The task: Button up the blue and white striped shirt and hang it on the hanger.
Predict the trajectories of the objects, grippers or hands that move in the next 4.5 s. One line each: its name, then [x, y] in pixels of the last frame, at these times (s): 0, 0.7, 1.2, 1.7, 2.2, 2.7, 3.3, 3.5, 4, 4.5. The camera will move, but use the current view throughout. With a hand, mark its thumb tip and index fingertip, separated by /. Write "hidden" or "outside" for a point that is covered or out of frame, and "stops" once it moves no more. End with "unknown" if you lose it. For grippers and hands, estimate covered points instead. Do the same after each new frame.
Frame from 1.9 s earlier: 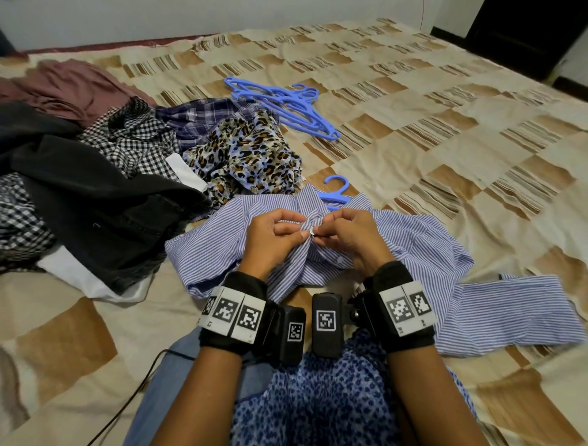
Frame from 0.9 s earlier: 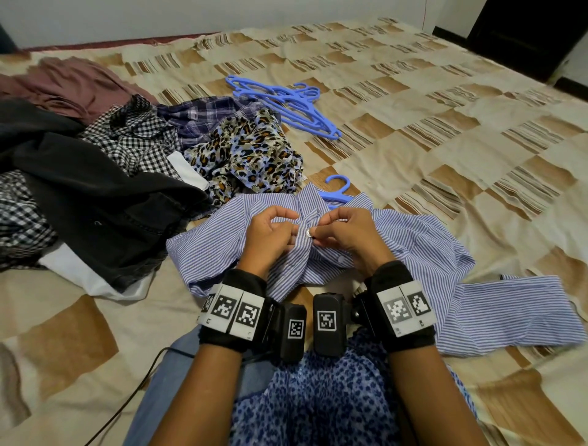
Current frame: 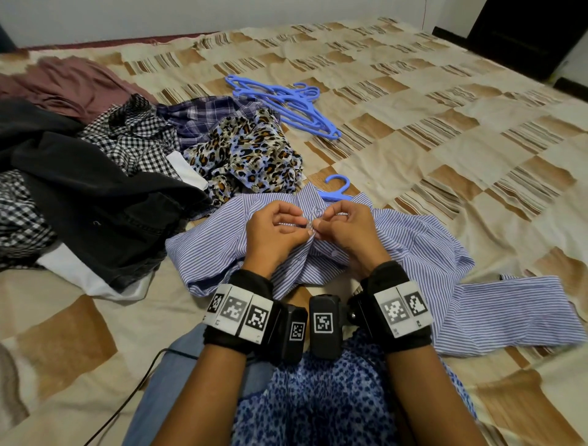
left hand: [311, 233]/[302, 217] [307, 219]/[306, 223] [286, 226]/[283, 228] [293, 228]/[288, 227] [295, 229]/[307, 229] [301, 227]/[304, 211] [302, 221]/[306, 205] [302, 223]/[311, 209] [302, 223]/[303, 205] [301, 221]/[301, 210]
right hand: [315, 227]/[322, 220] [317, 226]/[321, 215] [330, 228]/[325, 219] [327, 251]/[330, 245] [349, 232]/[352, 229] [358, 205]/[361, 197] [317, 217]/[313, 214] [315, 220]/[311, 217] [309, 224]/[311, 221] [308, 224]/[310, 221]

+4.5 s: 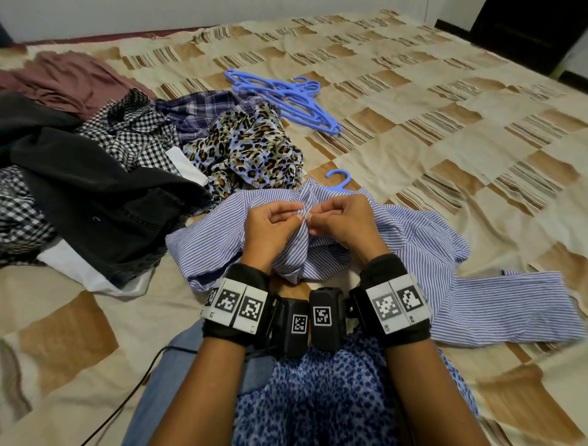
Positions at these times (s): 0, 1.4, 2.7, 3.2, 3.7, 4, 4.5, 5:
blue and white striped shirt: [318, 246] [319, 247] [320, 236] [320, 244] outside hidden hidden hidden
blue plastic hanger: [338, 188] [338, 188] [338, 188] [330, 177] outside hidden hidden hidden
left hand: [302, 217]/[302, 206] [316, 227]/[302, 209] [274, 186]/[280, 189] [294, 173]/[291, 163] outside unknown
right hand: [308, 220]/[311, 217] [312, 212]/[312, 213] [365, 158]/[365, 161] [327, 176]/[333, 182] outside unknown

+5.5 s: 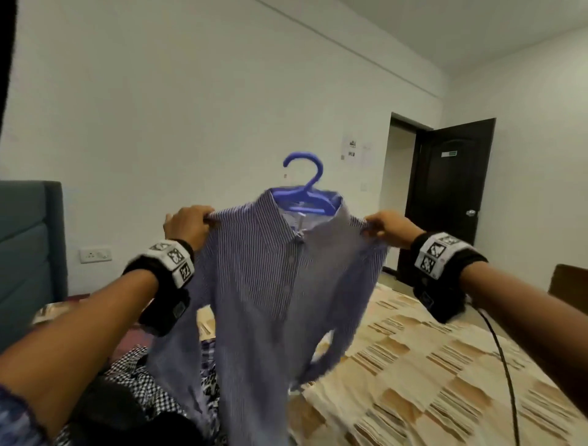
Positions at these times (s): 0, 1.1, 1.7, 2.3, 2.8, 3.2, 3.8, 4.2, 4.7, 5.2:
blue and white striped shirt: [280, 308] [302, 395] outside outside outside outside outside outside outside outside
blue plastic hanger: [304, 195] [318, 276] [342, 375] stops
left hand: [207, 223]/[212, 227] [292, 361]/[286, 343] outside outside outside outside outside outside outside outside
right hand: [368, 235]/[368, 234] [364, 317]/[367, 321] [369, 399]/[379, 388] outside outside outside outside outside outside outside

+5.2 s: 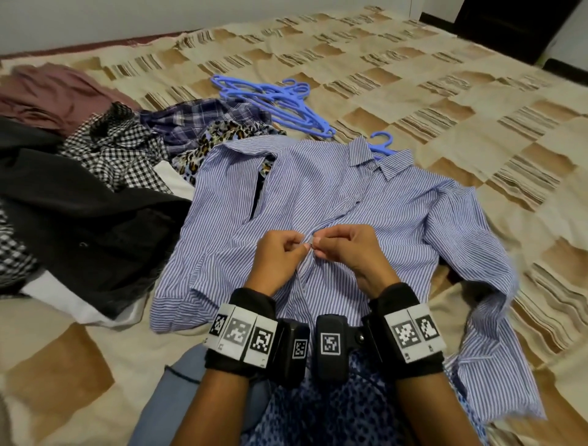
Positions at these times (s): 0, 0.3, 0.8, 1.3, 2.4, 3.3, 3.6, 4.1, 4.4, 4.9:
blue and white striped shirt: [317, 225] [319, 223] [320, 222] [325, 220] [308, 226] [322, 234] [323, 235] [326, 235] [324, 235] [317, 231]
left hand: [308, 243]/[306, 240] [306, 240]/[310, 237] [309, 241]/[311, 241] [315, 242]/[309, 238] [321, 266]/[295, 240] [297, 253]/[303, 255] [297, 251]/[305, 250] [324, 252]/[317, 263] [302, 235]/[305, 245] [313, 243]/[309, 240]
right hand: [314, 243]/[314, 239] [314, 242]/[314, 239] [315, 244]/[313, 238] [309, 232]/[310, 236] [314, 234]/[318, 223] [308, 267]/[329, 256] [338, 224]/[337, 230] [343, 223]/[337, 219] [339, 219]/[336, 211] [312, 254]/[312, 239]

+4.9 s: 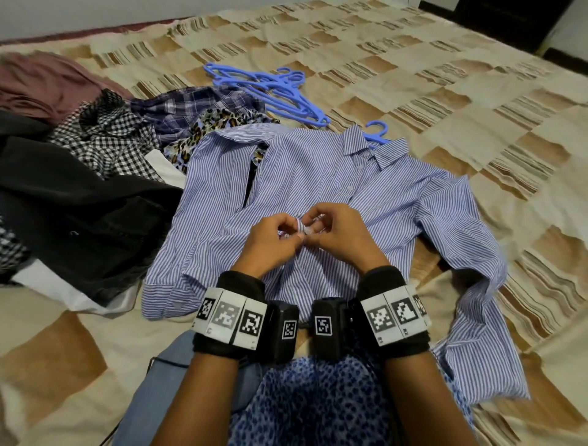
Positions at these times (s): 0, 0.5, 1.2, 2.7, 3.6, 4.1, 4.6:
blue and white striped shirt: [308, 219] [295, 220] [300, 211] [299, 214] [300, 209] [300, 210] [296, 214]
left hand: [304, 231]/[300, 228] [288, 237]/[281, 238] [290, 229]/[283, 215] [286, 229]/[289, 217] [303, 232]/[294, 215] [292, 216]/[296, 217] [280, 235]/[290, 233]
right hand: [303, 241]/[303, 227] [300, 224]/[300, 219] [296, 235]/[295, 230] [298, 237]/[299, 237] [299, 220]/[301, 220] [302, 217]/[307, 209] [294, 229]/[300, 214]

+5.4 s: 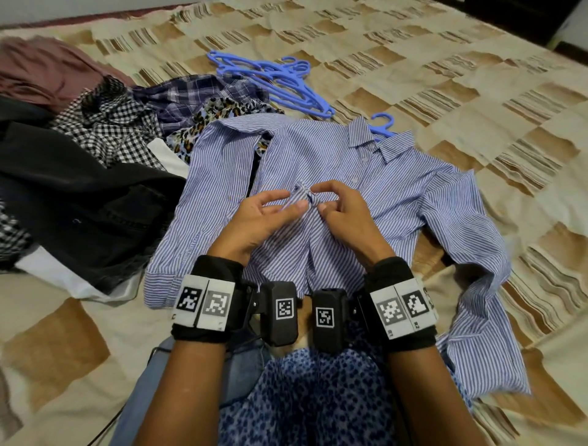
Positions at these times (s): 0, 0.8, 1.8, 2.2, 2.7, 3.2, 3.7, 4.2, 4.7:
blue and white striped shirt: [311, 211] [313, 208] [331, 208] outside outside outside outside outside outside
blue plastic hanger: [380, 130] [380, 130] [378, 126] outside hidden hidden hidden hidden hidden
left hand: [306, 206]/[293, 194] [281, 206]/[272, 184] [294, 162]/[293, 161] outside unknown
right hand: [322, 203]/[312, 192] [335, 197]/[328, 203] [378, 154]/[394, 156] outside unknown

